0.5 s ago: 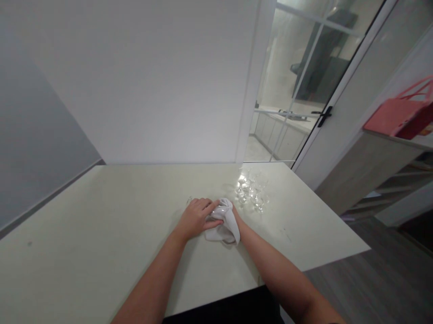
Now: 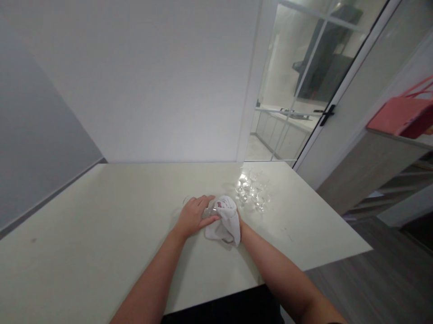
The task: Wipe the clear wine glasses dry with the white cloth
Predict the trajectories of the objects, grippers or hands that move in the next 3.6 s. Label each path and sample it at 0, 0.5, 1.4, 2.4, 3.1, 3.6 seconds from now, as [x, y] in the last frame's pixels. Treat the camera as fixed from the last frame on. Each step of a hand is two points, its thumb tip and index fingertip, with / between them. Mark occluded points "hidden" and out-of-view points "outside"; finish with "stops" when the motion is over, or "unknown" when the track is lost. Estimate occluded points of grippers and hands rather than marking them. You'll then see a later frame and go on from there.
clear wine glass: [207, 209] [209, 200] [213, 203] [210, 202] [206, 199] [197, 198]
white cloth: [225, 222] [214, 227] [220, 239] [215, 235] [213, 227] [212, 215]
left hand: [218, 217]/[215, 200] [205, 201]/[214, 194] [210, 202]/[218, 198] [214, 204]/[212, 194] [205, 195]/[204, 190] [192, 192]/[193, 185]
right hand: [216, 207]/[216, 207] [208, 220]/[209, 206] [210, 222]/[210, 220] [208, 218]/[205, 216] [209, 217]/[204, 215] [219, 199]/[217, 197]

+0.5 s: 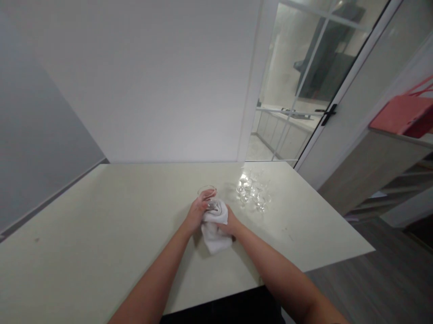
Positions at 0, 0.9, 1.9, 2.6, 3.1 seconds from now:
clear wine glass: [210, 200] [214, 204] [210, 202] [207, 200] [197, 198]
white cloth: [215, 227] [220, 239] [216, 235] [214, 227] [213, 215]
left hand: [205, 201]/[214, 194] [211, 202]/[218, 198] [215, 204]/[212, 194] [205, 195]/[205, 190] [193, 192]/[194, 185]
right hand: [209, 220]/[210, 207] [211, 222]/[210, 220] [209, 218]/[206, 216] [210, 217]/[205, 216] [220, 200]/[217, 197]

